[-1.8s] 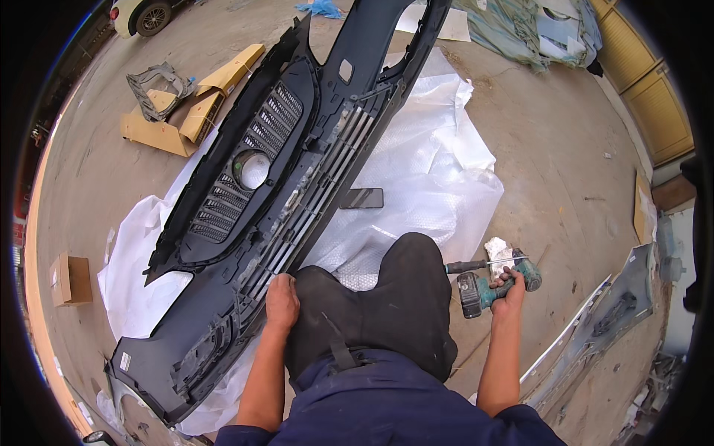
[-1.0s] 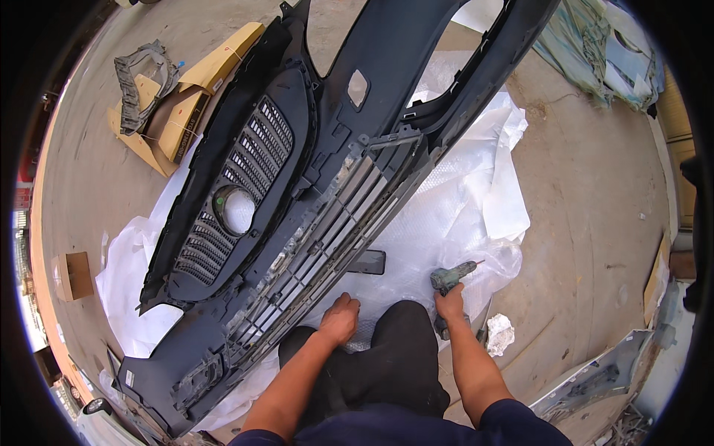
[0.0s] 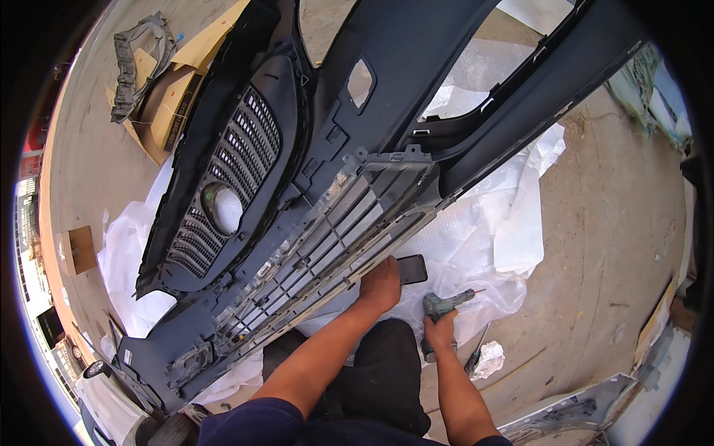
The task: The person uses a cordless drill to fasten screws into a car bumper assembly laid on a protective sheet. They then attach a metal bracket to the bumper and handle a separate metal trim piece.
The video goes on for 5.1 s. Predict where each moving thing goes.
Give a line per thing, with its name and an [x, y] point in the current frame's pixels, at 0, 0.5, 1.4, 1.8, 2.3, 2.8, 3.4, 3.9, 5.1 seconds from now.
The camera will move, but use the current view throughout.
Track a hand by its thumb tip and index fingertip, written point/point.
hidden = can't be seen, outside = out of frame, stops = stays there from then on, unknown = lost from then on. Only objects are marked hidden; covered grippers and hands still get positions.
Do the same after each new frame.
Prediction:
teal cordless drill: [438, 316] [434, 310] [375, 411] [362, 413] [367, 411] [367, 411] [372, 399] [413, 331] [398, 370]
left hand: [393, 284]/[387, 264] [371, 337]/[379, 325] [325, 332]/[337, 326] [311, 334]/[323, 328] [317, 353]/[324, 347] [314, 353]/[321, 350] [322, 335]/[331, 327] [385, 217]/[390, 211] [403, 306]/[418, 284]
right hand: [427, 317]/[450, 309] [423, 314]/[446, 305] [365, 414]/[371, 404] [354, 417]/[358, 407] [355, 412]/[361, 405] [355, 412]/[362, 407] [361, 407]/[367, 395] [413, 341]/[417, 305] [393, 380]/[411, 360]

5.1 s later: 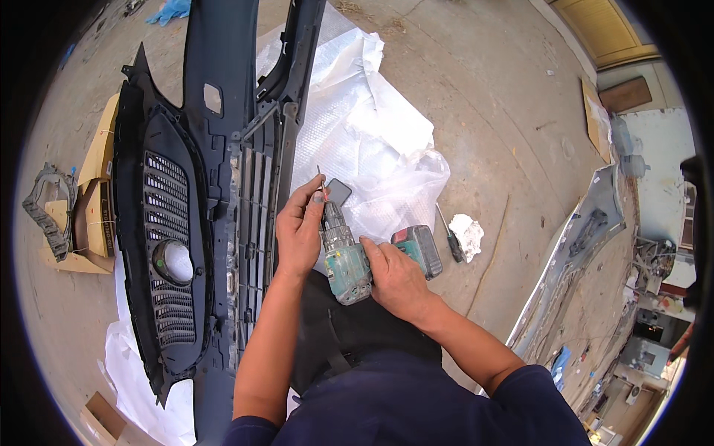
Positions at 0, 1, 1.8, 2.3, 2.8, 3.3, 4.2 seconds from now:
teal cordless drill: [366, 259] [440, 310] [499, 291] [497, 256] [483, 195] [455, 184] [429, 198]
black-handled screwdriver: [450, 236] [450, 236] [443, 242] [428, 212] [212, 168] hidden hidden
left hand: [317, 195]/[321, 178] [381, 253]/[381, 249] [447, 255]/[443, 252] [418, 247]/[412, 230] [213, 199]/[215, 174] [224, 161]/[232, 146] [278, 149]/[276, 151]
right hand: [374, 275]/[364, 238] [418, 319]/[435, 295] [482, 298]/[487, 289] [477, 263]/[481, 255] [453, 215]/[456, 201] [434, 205]/[438, 193] [420, 230]/[424, 194]

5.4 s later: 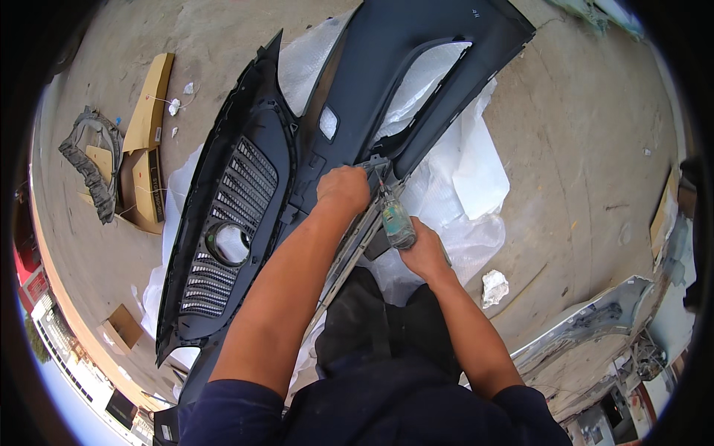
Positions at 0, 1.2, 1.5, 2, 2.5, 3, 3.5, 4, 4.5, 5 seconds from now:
teal cordless drill: [397, 223] [447, 233] [438, 219] [429, 225] stops
black car bumper with grilles: [297, 217] [292, 210] [290, 211] [299, 208] [297, 201] [295, 192] [290, 195] [295, 193] [287, 196] [294, 197]
right hand: [401, 238]/[404, 223] [437, 247]/[446, 233] [436, 228]/[447, 209] [374, 180]/[352, 184] [350, 174]/[344, 174] [365, 171]/[360, 175] [368, 170]/[363, 175] [363, 171]/[361, 175] [355, 170]/[353, 175] [365, 173]/[359, 177]

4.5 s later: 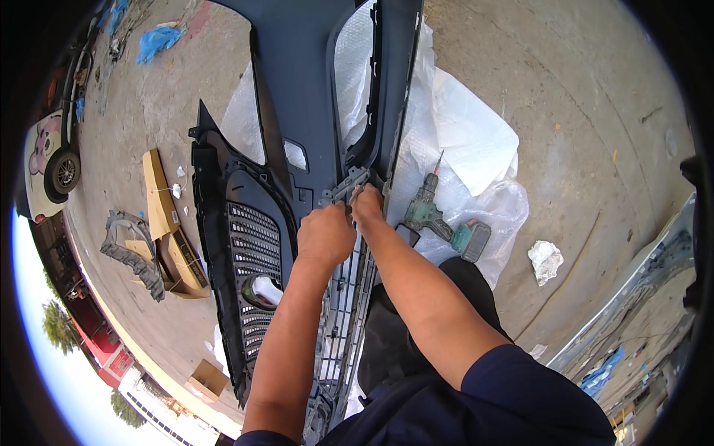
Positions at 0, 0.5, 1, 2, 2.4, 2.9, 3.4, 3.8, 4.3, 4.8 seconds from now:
left hand: [345, 214]/[341, 215] [349, 216]/[344, 214] [349, 209]/[344, 211] [347, 185]/[340, 183] [346, 194]/[339, 193] [344, 192]/[340, 191] [339, 210]/[335, 207] [336, 213]/[333, 210] [341, 216]/[338, 212] [346, 221]/[344, 217]
right hand: [356, 182]/[357, 187] [358, 186]/[353, 192] [352, 187]/[344, 189] [347, 178]/[346, 179] [341, 182]/[340, 188] [359, 181]/[357, 189] [363, 180]/[362, 187] [361, 183]/[361, 187] [356, 186]/[358, 188] [361, 188]/[344, 194]

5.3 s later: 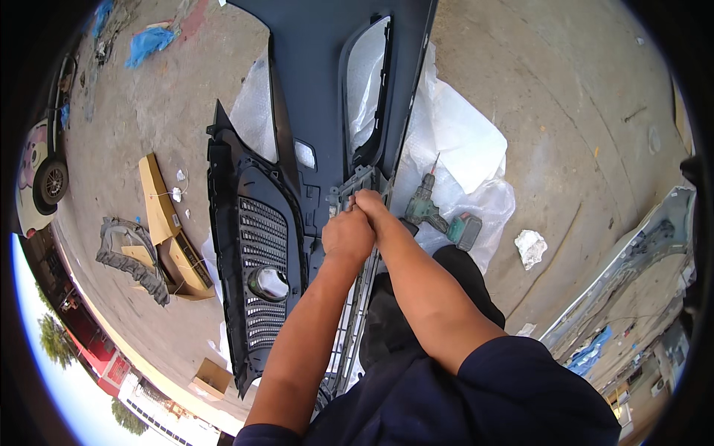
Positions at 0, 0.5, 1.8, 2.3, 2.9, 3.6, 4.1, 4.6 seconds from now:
black-handled screwdriver: hidden hidden [368, 220] [336, 273] [408, 211] [408, 204] [407, 199] [400, 192]
left hand: [361, 224]/[357, 224] [371, 215]/[367, 217] [347, 174]/[333, 169] [357, 181]/[345, 171] stops
right hand: [355, 191]/[349, 197] [363, 186]/[359, 194] [369, 190]/[362, 198] [349, 255]/[337, 265] [418, 236]/[416, 215] [419, 222]/[416, 206] [418, 214]/[414, 199] [427, 218]/[413, 194]

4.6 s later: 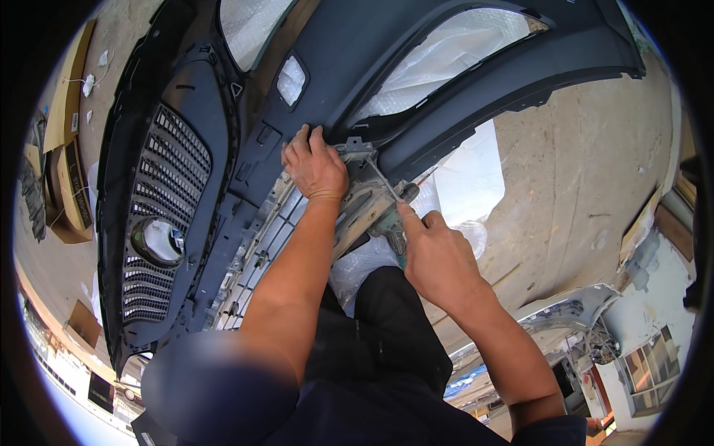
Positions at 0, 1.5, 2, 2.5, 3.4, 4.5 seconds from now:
black-handled screwdriver: [395, 197] [391, 192] [388, 194] [390, 196] [389, 190] [369, 198]
right hand: [419, 245]/[409, 207] [413, 240]/[408, 203] [408, 230]/[407, 208] [404, 239]/[403, 212] [407, 228]/[404, 214] [392, 224]/[387, 207]

